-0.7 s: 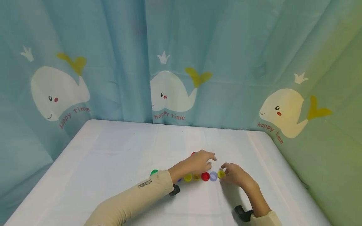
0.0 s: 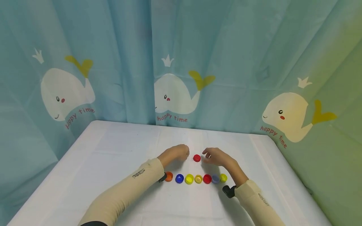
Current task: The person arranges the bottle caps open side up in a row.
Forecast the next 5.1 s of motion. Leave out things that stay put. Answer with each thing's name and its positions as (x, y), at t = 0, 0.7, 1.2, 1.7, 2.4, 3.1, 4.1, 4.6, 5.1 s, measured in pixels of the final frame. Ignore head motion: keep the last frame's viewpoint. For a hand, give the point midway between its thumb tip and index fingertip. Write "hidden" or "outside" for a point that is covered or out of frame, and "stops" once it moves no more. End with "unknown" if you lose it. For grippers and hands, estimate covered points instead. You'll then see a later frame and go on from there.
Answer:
red bottle cap: (197, 158) (196, 159) (192, 156) (190, 155) (194, 149) (205, 153) (227, 167) (231, 172) (232, 176)
left hand: (186, 158) (186, 159) (186, 158) (188, 157) (193, 151) (204, 155) (223, 169) (227, 177) (227, 181)
right hand: (203, 160) (196, 161) (192, 158) (190, 157) (194, 153) (205, 160) (228, 173) (233, 178) (233, 183)

